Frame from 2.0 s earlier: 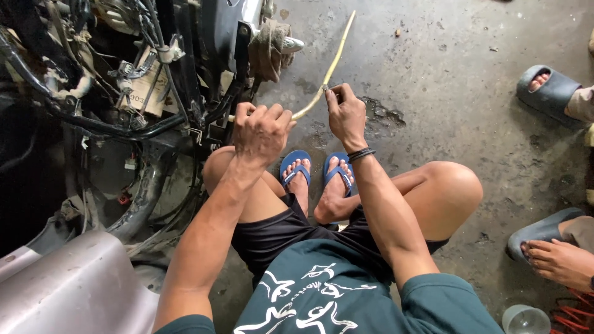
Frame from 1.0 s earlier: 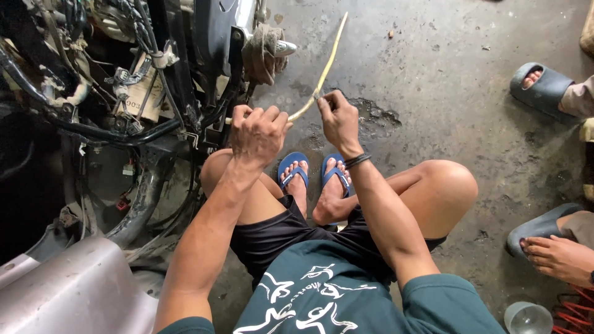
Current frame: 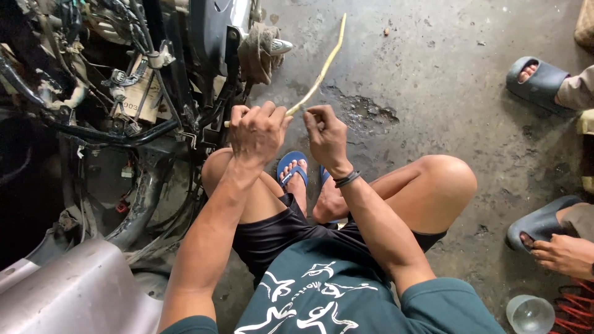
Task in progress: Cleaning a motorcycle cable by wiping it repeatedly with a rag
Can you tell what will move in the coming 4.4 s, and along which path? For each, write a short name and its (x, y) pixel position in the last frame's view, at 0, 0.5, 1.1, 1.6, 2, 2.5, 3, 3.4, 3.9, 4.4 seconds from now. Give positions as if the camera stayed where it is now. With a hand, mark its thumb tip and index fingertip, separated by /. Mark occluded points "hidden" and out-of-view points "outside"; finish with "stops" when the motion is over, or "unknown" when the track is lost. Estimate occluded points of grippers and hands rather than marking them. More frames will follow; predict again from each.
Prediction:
yellowish plastic cable tube: (307, 96) (306, 97) (305, 96) (305, 96) (306, 98) (306, 97) (309, 94) (312, 94) (309, 95) (319, 89)
small grey cleaning scrap: (303, 109) (305, 106) (306, 105) (306, 102) (303, 109) (301, 110) (300, 111) (310, 102) (309, 108) (316, 98)
left hand: (288, 118)/(281, 121) (289, 118)/(281, 120) (291, 117)/(283, 118) (291, 116)/(284, 117) (291, 117)/(284, 116) (293, 118)/(285, 117) (290, 120)/(281, 121) (290, 117)/(281, 119) (281, 111)/(275, 118) (280, 109)/(278, 117)
right hand: (309, 113)/(309, 113) (311, 108)/(309, 112) (310, 111)/(309, 114) (309, 110)/(308, 112) (309, 111)/(307, 115) (307, 112)/(306, 115) (306, 114)/(306, 116) (312, 110)/(311, 111) (306, 114)/(307, 115) (320, 104)/(322, 107)

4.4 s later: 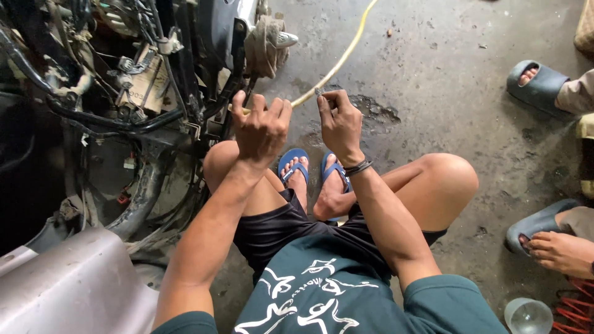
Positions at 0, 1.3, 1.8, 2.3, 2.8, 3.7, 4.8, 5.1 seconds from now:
yellowish plastic cable tube: (321, 83) (316, 88) (318, 85) (319, 87) (323, 91) stops
small grey cleaning scrap: (318, 92) (313, 96) (314, 94) (312, 95) (306, 103) (306, 103) (313, 102) (312, 102)
right hand: (322, 98)/(324, 101) (315, 101)/(315, 105) (315, 102)/(314, 105) (313, 102)/(313, 106) (308, 109)/(309, 114) (307, 107)/(309, 113) (314, 106)/(315, 111) (313, 106)/(314, 110)

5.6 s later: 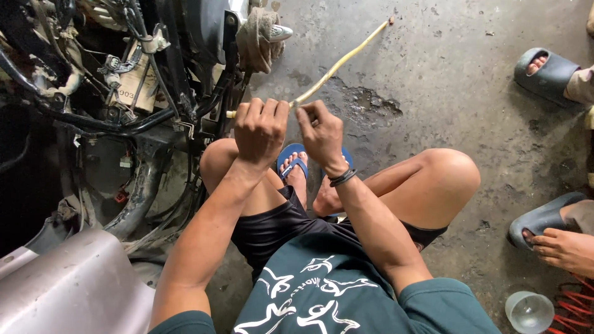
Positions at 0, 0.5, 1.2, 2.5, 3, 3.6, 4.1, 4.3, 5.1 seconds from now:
yellowish plastic cable tube: (315, 88) (310, 86) (311, 88) (310, 88) (311, 86) (321, 85) (274, 126) (251, 149) (269, 160)
small grey cleaning scrap: (296, 105) (295, 108) (297, 107) (300, 103) (314, 90) (340, 61) (312, 96) (289, 117) (282, 143)
left hand: (282, 103)/(279, 113) (286, 106)/(280, 119) (287, 106)/(281, 120) (293, 105)/(285, 108) (293, 109)/(287, 114) (276, 112)/(282, 107) (228, 153)/(223, 133) (225, 161)/(227, 156) (258, 178)/(253, 174)
right hand: (300, 110)/(300, 114) (298, 111)/(299, 114) (302, 109)/(304, 113) (303, 109)/(303, 113) (316, 96)/(317, 98) (347, 60)/(339, 65) (319, 100)/(312, 104) (297, 115)/(293, 121) (288, 145)/(287, 147)

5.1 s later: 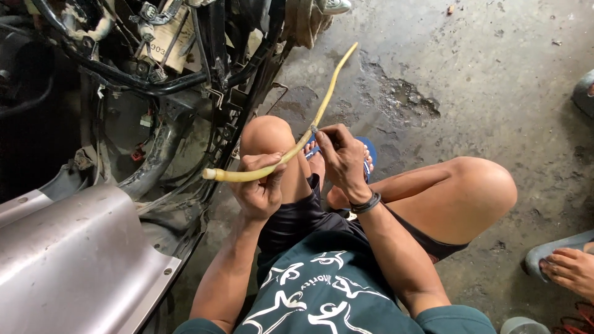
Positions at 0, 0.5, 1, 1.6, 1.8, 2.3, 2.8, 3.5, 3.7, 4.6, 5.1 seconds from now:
yellowish plastic cable tube: (299, 146) (299, 145) (295, 146) (293, 148) (293, 147) (292, 147) (286, 142) (344, 121) (365, 82) (388, 42) (357, 31)
small grey cleaning scrap: (314, 129) (316, 132) (314, 132) (313, 131) (306, 140) (309, 136) (340, 114) (389, 77) (434, 59) (402, 20) (402, 13)
left hand: (287, 164)/(281, 159) (283, 166)/(279, 158) (275, 168)/(272, 162) (274, 168)/(271, 163) (273, 168)/(269, 162) (273, 168)/(270, 163) (273, 163)/(268, 158) (311, 146)/(310, 129) (192, 89)/(235, 66) (347, 98)/(355, 92) (330, 68)/(334, 59)
right hand: (320, 132)/(318, 134) (319, 135)/(316, 138) (316, 136)/(314, 138) (314, 135)/(311, 137) (309, 141)/(307, 143) (316, 137)/(312, 140) (363, 123)/(359, 125) (398, 80)/(392, 84) (438, 64)/(426, 72) (411, 27)/(406, 28) (407, 17)/(409, 20)

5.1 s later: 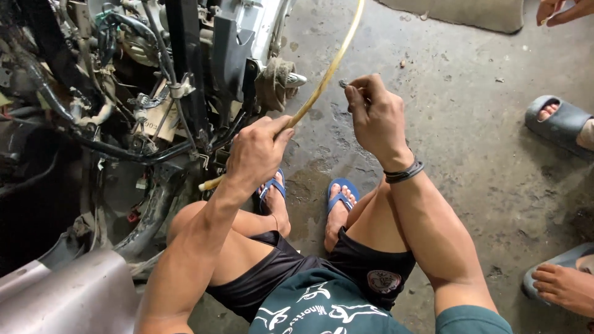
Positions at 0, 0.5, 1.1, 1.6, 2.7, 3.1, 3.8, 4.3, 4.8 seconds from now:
yellowish plastic cable tube: (311, 100) (316, 107) (319, 104) (319, 101) (319, 104) (312, 103) (310, 108) (305, 104) (300, 117)
small grey cleaning scrap: (343, 84) (320, 103) (325, 106) (341, 91) (315, 113) (300, 128) (306, 117) (308, 105) (381, 63)
left hand: (293, 131)/(296, 122) (287, 145)/(291, 129) (287, 147)/(291, 128) (285, 144)/(287, 126) (287, 146)/(288, 130) (287, 142)/(286, 128) (290, 142)/(288, 129) (283, 141)/(280, 128) (279, 149)/(275, 136)
right hand: (348, 87)/(351, 88) (328, 103)/(332, 104) (328, 113)/(329, 116) (350, 94)/(346, 98) (321, 116)/(323, 118) (306, 132)/(307, 133) (310, 126)/(312, 127) (308, 116)/(312, 119) (390, 66)/(383, 73)

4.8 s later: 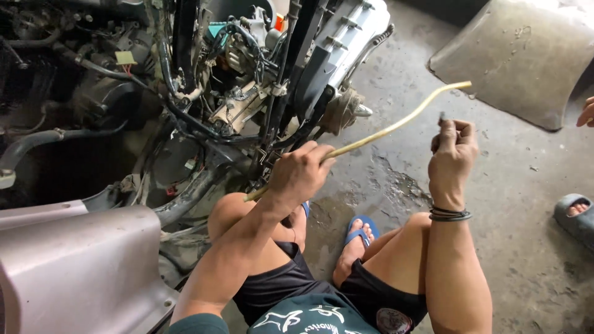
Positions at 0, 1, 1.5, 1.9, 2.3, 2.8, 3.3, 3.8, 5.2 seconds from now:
yellowish plastic cable tube: (362, 142) (346, 182) (347, 171) (339, 175) (339, 173) (334, 180) (334, 177) (336, 178) (332, 173)
small grey cleaning scrap: (442, 118) (386, 155) (386, 158) (385, 159) (384, 159) (382, 165) (384, 166) (380, 166) (388, 160)
left hand: (335, 164)/(334, 153) (335, 185)/(330, 187) (333, 178)/(325, 183) (331, 179)/(323, 184) (331, 178)/(322, 183) (330, 195)/(319, 188) (332, 195)/(320, 186) (334, 196)/(323, 185) (335, 195)/(326, 175)
right hand: (449, 122)/(441, 126) (387, 167)/(384, 147) (386, 170)/(385, 145) (388, 172)/(388, 145) (387, 173)/(386, 146) (384, 176)/(380, 156) (385, 178)/(380, 156) (382, 177)/(378, 156) (388, 174)/(385, 154)

